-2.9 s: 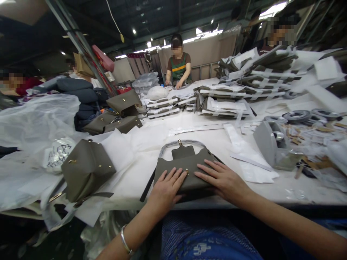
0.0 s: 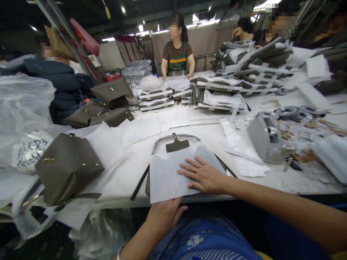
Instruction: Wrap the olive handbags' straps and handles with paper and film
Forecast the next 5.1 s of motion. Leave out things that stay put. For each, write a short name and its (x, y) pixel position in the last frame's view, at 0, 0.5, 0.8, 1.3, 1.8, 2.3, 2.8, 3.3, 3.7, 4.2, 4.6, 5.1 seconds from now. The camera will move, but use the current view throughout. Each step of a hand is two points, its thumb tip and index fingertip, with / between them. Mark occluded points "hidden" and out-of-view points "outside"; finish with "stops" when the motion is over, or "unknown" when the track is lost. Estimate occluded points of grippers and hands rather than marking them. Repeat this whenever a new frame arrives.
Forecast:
olive handbag with film-wrapped handle: (182, 173) (183, 169) (182, 169) (183, 169) (183, 168) (183, 168) (179, 157) (180, 157) (180, 161) (181, 163) (182, 167) (182, 167)
white tissue paper sheet: (182, 175) (183, 169) (182, 169) (183, 169) (183, 168) (183, 168) (179, 158) (179, 159) (181, 162) (184, 166) (189, 171) (188, 169)
left hand: (186, 206)/(186, 191) (185, 182)/(184, 166) (184, 183)/(184, 168) (184, 184)/(184, 169) (185, 190)/(184, 170) (176, 183)/(178, 171) (173, 159)/(170, 151) (172, 155)/(169, 155) (174, 157)/(168, 159) (180, 171)/(182, 160) (183, 183)/(184, 163) (185, 184)/(184, 164)
right hand: (188, 187)/(178, 172) (190, 183)/(182, 167) (192, 182)/(184, 173) (193, 183)/(184, 177) (195, 185)/(184, 172) (197, 182)/(188, 168) (188, 155)/(187, 149) (188, 157)/(191, 155) (184, 158)/(189, 155) (184, 157)/(187, 153) (184, 154)/(189, 152) (175, 135)/(173, 133)

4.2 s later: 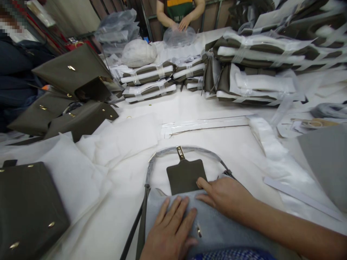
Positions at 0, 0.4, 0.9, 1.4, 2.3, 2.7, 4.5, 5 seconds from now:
olive handbag with film-wrapped handle: (194, 215) (198, 225) (199, 235) (199, 241) (198, 245) (198, 255) hidden hidden
white tissue paper sheet: (201, 222) (210, 236) (210, 244) (205, 249) outside outside hidden hidden
left hand: (195, 239)/(197, 212) outside/(201, 221) outside/(203, 228) outside/(201, 238) outside outside unknown
right hand: (198, 196)/(202, 187) (198, 197)/(205, 187) (184, 170)/(179, 159) (215, 239)/(193, 245) (200, 237)/(199, 237) (207, 252)/(200, 249) unknown

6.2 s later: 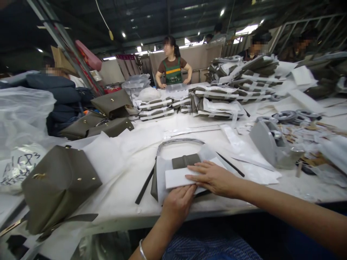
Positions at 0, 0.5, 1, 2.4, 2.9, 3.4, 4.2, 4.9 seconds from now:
white tissue paper sheet: (184, 176) (187, 174) (193, 175) hidden hidden (192, 174) (187, 175) (190, 177)
white foam roll: hidden hidden hidden outside outside outside (206, 216) (209, 192)
left hand: (193, 194)/(198, 185) (193, 195)/(199, 186) (203, 186)/(196, 168) unknown
right hand: (198, 184)/(186, 177) (197, 188)/(185, 179) (197, 189)/(185, 179) outside outside outside (252, 201)/(238, 193) (229, 195)/(216, 189)

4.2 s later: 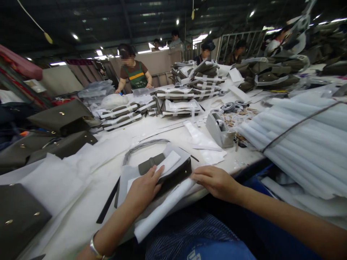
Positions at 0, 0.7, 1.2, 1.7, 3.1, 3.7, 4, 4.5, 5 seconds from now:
white tissue paper sheet: (152, 176) (154, 176) (154, 177) (154, 178) (153, 176) (153, 177) (154, 178) (150, 176) (141, 177)
flat white foam pad: (155, 172) (156, 172) (158, 172) (156, 174) (155, 173) (156, 173) (155, 175) (151, 175) (144, 174)
white foam roll: (165, 207) (167, 185) (176, 178) (182, 172) hidden hidden hidden hidden (170, 169)
left hand: (157, 183)/(163, 167) (165, 188)/(164, 168) (167, 182)/(166, 171) (168, 184)/(168, 169) (168, 185)/(168, 168) (165, 184)/(167, 169) (165, 184)/(168, 169) (158, 185)/(163, 171) (153, 184)/(152, 168)
right hand: (200, 181)/(190, 178) (183, 182)/(173, 180) (181, 175)/(168, 172) (196, 168)/(193, 159) (189, 174)/(184, 170) (191, 172)/(190, 169) (193, 173)/(195, 164) (184, 165)/(183, 164) (191, 158)/(189, 160)

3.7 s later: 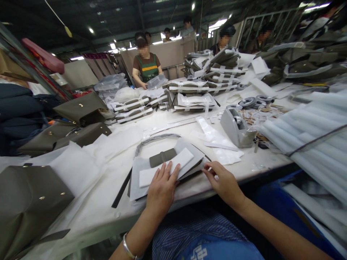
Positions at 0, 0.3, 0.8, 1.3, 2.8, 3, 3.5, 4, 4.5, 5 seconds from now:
olive handbag with film-wrapped handle: (165, 170) (166, 171) (164, 171) (160, 170) (156, 169) (156, 169) (158, 166) (165, 168) (170, 169) (170, 171)
white tissue paper sheet: (164, 171) (165, 172) (161, 171) (153, 170) (150, 169) (150, 169) (156, 167) (163, 170) (169, 171) (169, 173)
flat white foam pad: (167, 168) (166, 169) (162, 169) (155, 168) (151, 168) (150, 168) (155, 166) (164, 166) (170, 168) (171, 168)
white foam roll: hidden hidden hidden (182, 165) (181, 163) (181, 163) (184, 166) (190, 169) hidden hidden
narrow translucent paper strip: hidden hidden hidden hidden (204, 171) (206, 177) (200, 190) (201, 196) (201, 196) (187, 148)
left hand: (175, 180)/(179, 165) (175, 180)/(180, 165) (169, 180)/(175, 167) (164, 179)/(164, 163) (161, 178)/(160, 163) (162, 178)/(159, 163) (164, 177)/(165, 162) (170, 177)/(176, 164) (176, 181)/(183, 168) (189, 184)/(190, 167)
right hand: (204, 170)/(203, 168) (207, 172)/(208, 163) (198, 163)/(196, 162) (205, 156)/(202, 158) (210, 185)/(200, 178) (212, 160)/(205, 157) (185, 174)/(181, 165) (217, 159)/(212, 153) (201, 172)/(189, 166) (185, 154)/(187, 155)

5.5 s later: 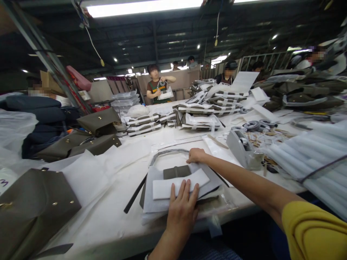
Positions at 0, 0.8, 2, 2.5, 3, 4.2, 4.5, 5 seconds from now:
narrow translucent paper strip: (188, 156) (184, 154) (200, 174) (206, 192) (206, 200) (211, 199) (212, 206) (209, 202)
left hand: (198, 204)/(198, 185) (197, 204)/(198, 184) (192, 201)/(197, 180) (197, 203)/(203, 187) (197, 202)/(202, 186) (206, 204)/(208, 189) (202, 203)/(208, 190) (202, 203)/(207, 190)
right hand: (188, 162)/(190, 158) (185, 162)/(186, 159) (209, 194)/(198, 188) (222, 214)/(215, 209) (217, 213)/(215, 214) (217, 198)/(208, 193) (225, 218)/(217, 208) (220, 216)/(210, 215)

